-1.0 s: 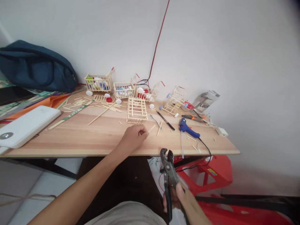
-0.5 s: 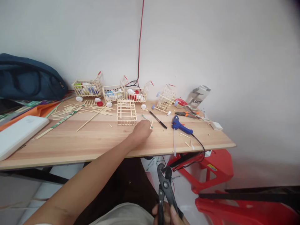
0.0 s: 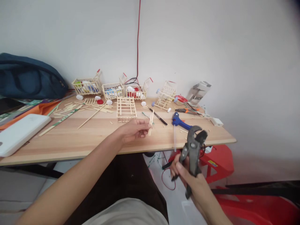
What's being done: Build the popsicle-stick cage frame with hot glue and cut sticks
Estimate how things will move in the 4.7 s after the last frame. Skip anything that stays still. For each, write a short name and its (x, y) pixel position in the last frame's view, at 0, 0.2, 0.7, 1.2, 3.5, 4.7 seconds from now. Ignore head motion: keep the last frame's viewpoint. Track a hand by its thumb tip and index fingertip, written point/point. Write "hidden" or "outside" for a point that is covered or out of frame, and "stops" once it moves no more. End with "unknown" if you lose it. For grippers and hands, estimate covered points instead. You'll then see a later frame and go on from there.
black ratchet cutter: (174, 143) (178, 137) (163, 137) (157, 136) (151, 156) (150, 152)
short wooden stick: (150, 123) (147, 124) (143, 129) (142, 129) (128, 140) (129, 149)
short wooden stick: (152, 122) (149, 124) (144, 129) (142, 128) (127, 139) (128, 149)
left hand: (156, 127)/(148, 130) (154, 129)/(148, 132) (150, 135)/(145, 136) (151, 136)/(143, 137) (132, 141)/(130, 146) (136, 150)/(131, 155)

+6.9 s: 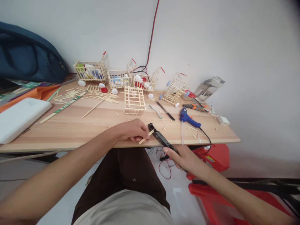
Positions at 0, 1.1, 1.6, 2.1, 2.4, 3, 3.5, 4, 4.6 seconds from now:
black ratchet cutter: (163, 141) hidden (205, 122) stops
short wooden stick: (146, 137) (155, 116) hidden hidden hidden hidden hidden hidden hidden
short wooden stick: (147, 137) (156, 117) (165, 116) (174, 104) (173, 105) (178, 101) (172, 98) stops
left hand: (154, 140)/(145, 141) (160, 117)/(157, 121) (165, 120)/(158, 126) (159, 120)/(159, 122) (156, 124)/(160, 125) (156, 126)/(160, 129) (156, 127)/(158, 133) (155, 128)/(152, 133) (154, 129)/(148, 130)

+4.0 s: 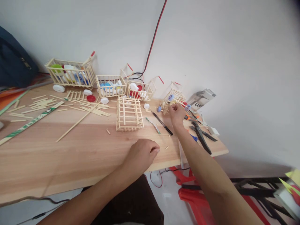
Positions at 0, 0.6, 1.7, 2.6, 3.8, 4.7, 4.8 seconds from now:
short wooden stick: (168, 109) (169, 107) (168, 109) (170, 116) (139, 170) (138, 155) (138, 155)
left hand: (155, 150)/(153, 158) (155, 151)/(149, 155) (155, 151)/(149, 156) (157, 144)/(161, 144) (137, 175)/(141, 180) (123, 157)/(129, 153) (122, 157)/(127, 152)
right hand: (170, 106)/(170, 109) (170, 105)/(170, 108) (170, 105)/(170, 107) (172, 112)/(174, 117) (147, 153)/(144, 153) (141, 151)/(138, 152) (140, 151)/(138, 152)

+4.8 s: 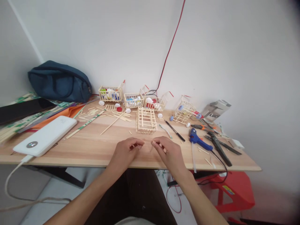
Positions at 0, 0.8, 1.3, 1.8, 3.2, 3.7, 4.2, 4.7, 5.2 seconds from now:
black ratchet cutter: (218, 146) (218, 146) (218, 146) (218, 146) (242, 145) (184, 190) (180, 191) stops
short wooden stick: hidden (150, 161) (153, 157) (154, 159) (149, 156) (158, 181) (156, 182) stops
short wooden stick: (152, 146) (152, 162) (154, 157) (156, 160) (151, 157) (159, 182) (157, 183) stops
left hand: (141, 146)/(145, 144) (160, 156)/(156, 164) (161, 152)/(157, 157) (163, 155)/(159, 161) (157, 153)/(154, 158) (167, 178)/(166, 182) (166, 181)/(165, 185) (163, 181)/(166, 182) (164, 183)/(167, 186)
right hand: (154, 143)/(152, 144) (156, 146)/(154, 150) (151, 172)/(157, 140) (151, 172)/(156, 143) (234, 149)/(234, 150) (191, 203)/(177, 196) (183, 199)/(171, 199) (181, 200)/(173, 199) (178, 205)/(181, 206)

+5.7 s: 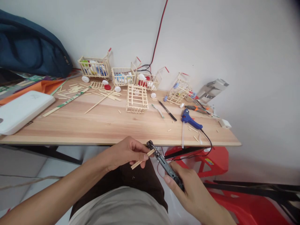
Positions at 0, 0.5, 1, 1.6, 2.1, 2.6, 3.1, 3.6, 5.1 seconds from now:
black ratchet cutter: (166, 166) (168, 171) (170, 175) (167, 178) (173, 144) (160, 126) (157, 121) stops
short wooden stick: (142, 159) (148, 163) (150, 166) (152, 169) (153, 138) (145, 123) stops
short wooden stick: (143, 160) (149, 165) (150, 167) (153, 170) (154, 139) (146, 124) (143, 121) stops
left hand: (152, 158)/(154, 161) (157, 164)/(160, 167) (157, 168)/(160, 171) (155, 169)/(159, 174) (160, 140)/(163, 143) (151, 123)/(152, 125) (148, 120)/(149, 123) stops
right hand: (163, 175)/(170, 181) (165, 182)/(170, 191) (164, 185)/(171, 196) (161, 184)/(167, 197) (169, 153)/(179, 165) (158, 134)/(169, 144) (159, 129)/(168, 136) (159, 133)/(159, 135) (158, 129)/(168, 138)

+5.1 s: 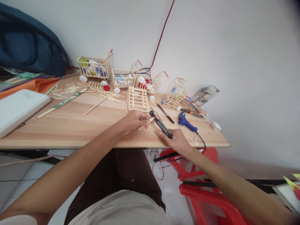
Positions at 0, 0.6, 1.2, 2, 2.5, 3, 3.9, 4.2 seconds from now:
short wooden stick: (146, 124) (145, 122) (146, 122) (147, 121) (146, 122) (147, 120) (105, 109) (108, 112)
short wooden stick: (147, 124) (146, 123) (147, 123) (148, 122) (147, 123) (148, 121) (144, 125) (137, 124)
left hand: (152, 123)/(152, 126) (151, 121)/(150, 124) (152, 122)/(153, 124) (154, 121)/(154, 124) (151, 122)/(149, 126) (153, 119)/(153, 121) (106, 110)/(104, 113) (110, 110)/(111, 111)
right hand: (159, 132)/(168, 141) (159, 134)/(167, 139) (162, 134)/(167, 139) (161, 132)/(168, 141) (160, 132)/(167, 141) (163, 131)/(169, 138) (160, 136)/(163, 144) (154, 137)/(158, 146)

